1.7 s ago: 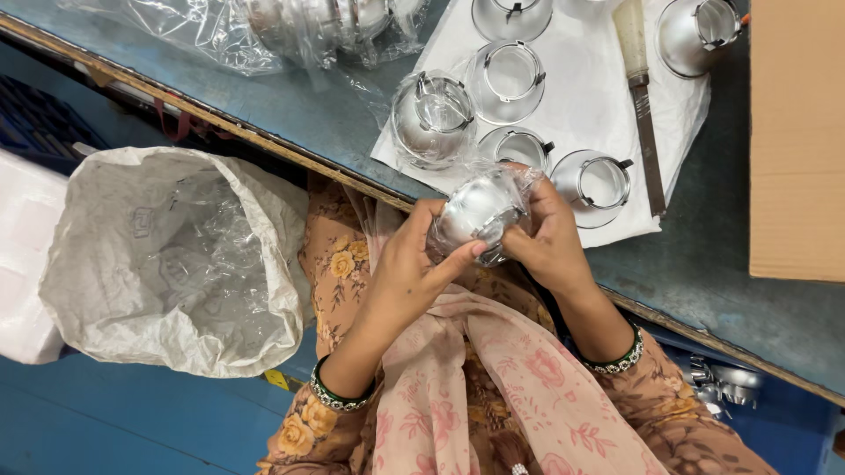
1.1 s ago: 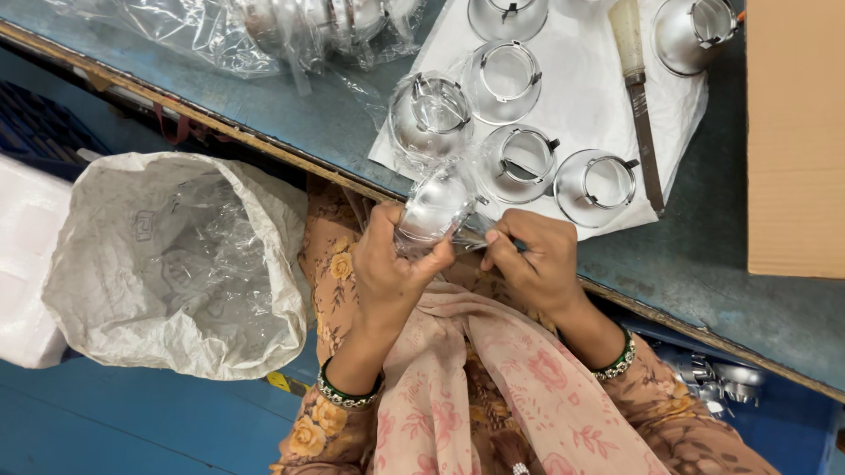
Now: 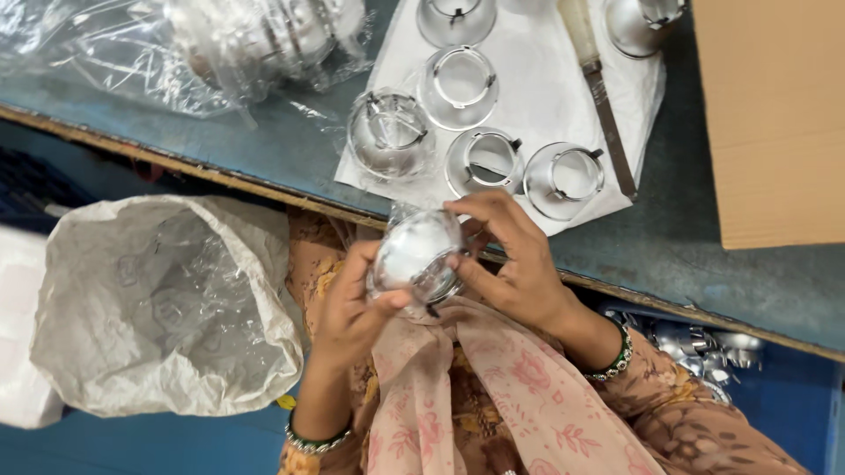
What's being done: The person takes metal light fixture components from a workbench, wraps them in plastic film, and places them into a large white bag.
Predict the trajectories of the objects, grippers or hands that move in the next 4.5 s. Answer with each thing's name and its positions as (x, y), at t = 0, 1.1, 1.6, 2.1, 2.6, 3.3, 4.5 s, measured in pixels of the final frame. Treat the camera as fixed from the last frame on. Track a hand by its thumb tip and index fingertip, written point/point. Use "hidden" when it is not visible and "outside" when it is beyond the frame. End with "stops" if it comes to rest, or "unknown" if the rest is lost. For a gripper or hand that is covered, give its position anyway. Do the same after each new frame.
silver reflector cup: (420, 256) (662, 199) (603, 245) (593, 206) (583, 227) stops
silver reflector cup: hidden hidden hidden hidden (357, 137) (448, 224) (476, 225)
silver reflector cup: (389, 132) (389, 132) (389, 132) (389, 132) (346, 130) (324, 204) (324, 130)
clear plastic wrapper: (412, 253) (199, 263) (213, 259) (205, 296) hidden hidden hidden
clear plastic wrapper: hidden hidden hidden hidden hidden (452, 229) (482, 219)
left hand: (409, 292)/(401, 257) (213, 287)/(183, 277) (238, 276)/(232, 267) (419, 218)/(348, 104) (399, 186)/(301, 106) (392, 242)/(326, 176) (474, 256)/(456, 182)
right hand: (448, 259)/(447, 206) (677, 176)/(635, 163) (615, 225)/(609, 205) (603, 183)/(601, 157) (673, 224)/(702, 198) (500, 236)/(480, 224) (483, 248)/(480, 210)

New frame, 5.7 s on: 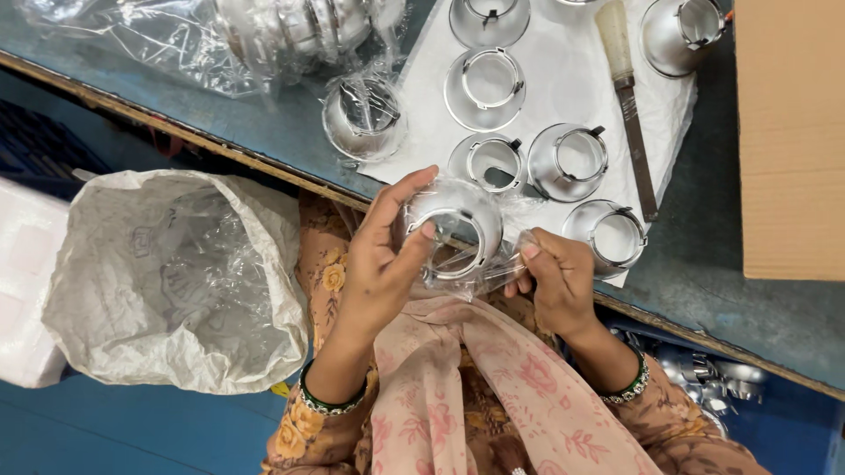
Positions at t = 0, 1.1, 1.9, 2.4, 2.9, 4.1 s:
silver reflector cup: (453, 230) (482, 244) (679, 111) hidden hidden outside
silver reflector cup: (364, 117) (364, 117) (364, 117) (364, 117) (364, 117) (460, 185)
clear plastic wrapper: (486, 257) (468, 240) (71, 296) (215, 268) (199, 277) hidden
clear plastic wrapper: (367, 113) (367, 113) (367, 113) (367, 113) (367, 113) (463, 178)
left hand: (436, 226)/(433, 173) (443, 221)/(460, 186) (75, 317)/(57, 305) (211, 260)/(195, 248) (373, 127)/(305, 74) (472, 225)/(444, 170)
right hand: (527, 243)/(521, 276) (489, 291)/(530, 206) (728, 143)/(678, 79) unknown

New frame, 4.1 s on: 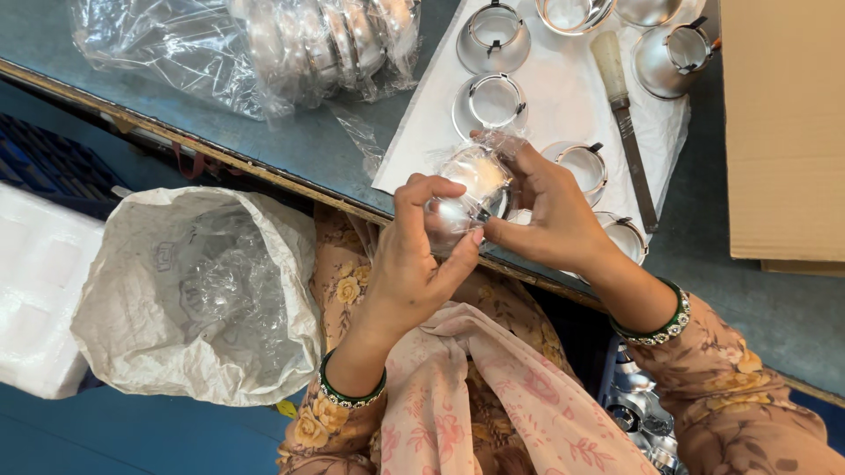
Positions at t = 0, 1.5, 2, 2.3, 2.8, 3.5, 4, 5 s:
silver reflector cup: (469, 195) (455, 220) (493, 225) (483, 226) (547, 59) (485, 29) (506, 32) (506, 32)
silver reflector cup: hidden hidden hidden hidden (396, 22) (396, 22) (400, 9) (533, 197)
clear plastic wrapper: (471, 189) (452, 217) (481, 229) (475, 231) (125, 262) (243, 289) hidden hidden
clear plastic wrapper: hidden hidden hidden hidden hidden hidden (401, 9) (512, 200)
left hand: (479, 233)/(454, 182) (451, 262)/(424, 225) (415, 250)/(403, 205) (441, 264)/(432, 245) (147, 299)/(126, 306) (245, 298)/(233, 277) (335, 302)/(336, 292) (489, 273)/(471, 179)
right hand: (486, 223)/(478, 139) (488, 255)/(495, 185) (522, 234)/(515, 190) (517, 238)/(510, 195) (584, 71)/(584, 56) (473, 0)/outside (399, 47)/outside (574, 167)/(538, 128)

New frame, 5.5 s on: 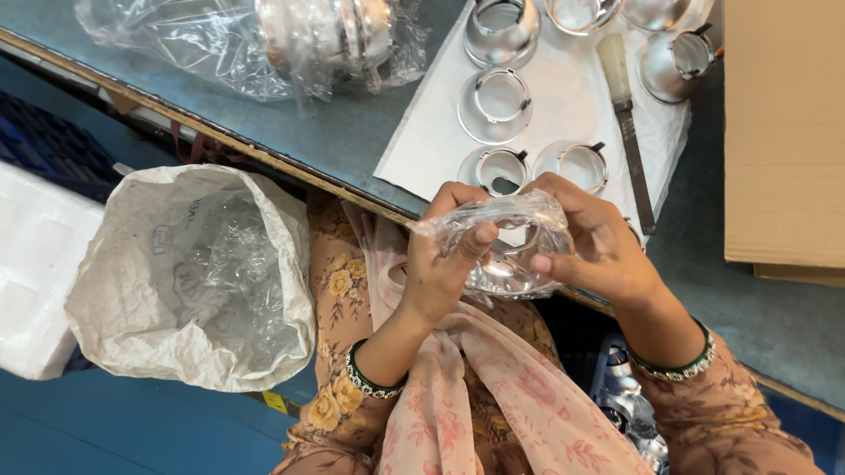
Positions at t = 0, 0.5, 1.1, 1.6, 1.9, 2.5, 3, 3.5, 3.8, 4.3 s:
silver reflector cup: (508, 248) (523, 245) (507, 238) (491, 231) (473, 191) (452, 263) (481, 37) (486, 4) (498, 6) (498, 6)
clear plastic wrapper: (499, 227) (513, 228) (537, 228) (519, 250) (460, 262) (457, 299) (216, 244) (237, 263) hidden hidden
left hand: (492, 230)/(488, 211) (499, 249)/(488, 213) (510, 259)/(467, 219) (458, 227)/(450, 202) (445, 212)/(429, 182) (387, 248)/(427, 222) (139, 271)/(140, 265) (239, 281)/(210, 273) (224, 233)/(197, 230) (283, 234)/(266, 213)
right hand: (538, 265)/(518, 216) (574, 217)/(518, 210) (578, 193)/(569, 196) (576, 262)/(572, 256) (495, 332)/(487, 304) (519, 279)/(477, 221) (511, 112)/(514, 45) (512, 58)/outside (415, 73)/outside (415, 57)/outside

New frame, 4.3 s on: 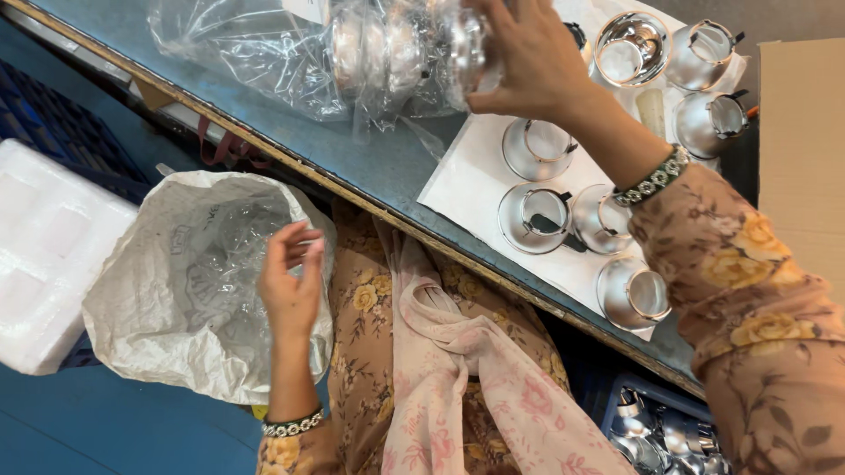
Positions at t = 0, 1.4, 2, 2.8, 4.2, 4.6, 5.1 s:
silver reflector cup: hidden (491, 175) (494, 218) (515, 265) (551, 144) stops
silver reflector cup: (466, 55) (497, 61) (497, 61) (497, 61) (497, 61) (486, 52) (517, 246)
clear plastic wrapper: hidden (492, 159) (496, 215) (511, 257) (374, 210) (350, 236) (479, 340)
clear plastic wrapper: (462, 59) (492, 64) (492, 64) (492, 64) (492, 64) (482, 56) (507, 243)
left hand: (324, 241)/(311, 220) (468, 224)/(463, 215) (516, 249)/(486, 220) (501, 282)/(504, 236) (333, 227)/(345, 209) (312, 253)/(308, 227) (508, 280)/(501, 245)
right hand: (472, 95)/(476, 8) (516, 193)/(509, 138) (525, 219)/(539, 171) (508, 270)/(522, 242) (575, 96)/(577, 67) (522, 70)/(520, 60) (570, 248)/(546, 223)

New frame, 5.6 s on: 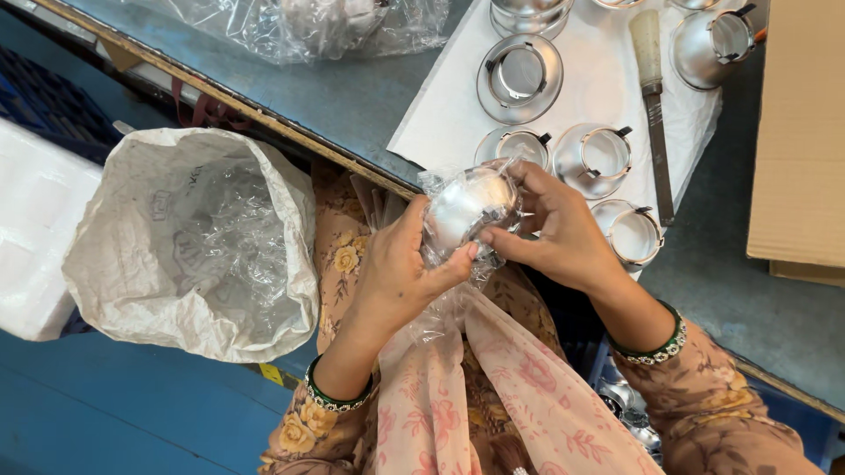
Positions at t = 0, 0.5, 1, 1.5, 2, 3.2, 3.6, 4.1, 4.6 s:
silver reflector cup: (471, 215) (442, 212) (432, 211) (492, 323) (477, 248) (526, 66) (505, 60) stops
clear plastic wrapper: (436, 306) (423, 306) (425, 335) (426, 368) (446, 315) (367, 254) (336, 260) (248, 215) hidden
clear plastic wrapper: (469, 211) (440, 209) (436, 209) (487, 247) (474, 188) (350, 153) (345, 197) (246, 206) hidden
left hand: (476, 250)/(450, 211) (451, 240)/(415, 219) (438, 233)/(393, 214) (451, 330)/(483, 269) (450, 246)/(460, 216) (291, 199)/(329, 198) (285, 210)/(291, 215) (276, 225)/(248, 216) (299, 229)/(301, 223)
right hand: (488, 238)/(488, 177) (495, 230)/(497, 204) (480, 251)/(487, 256) (512, 218)/(529, 220) (516, 246)/(517, 190) (538, 50)/(560, 36) (464, 13)/outside unknown

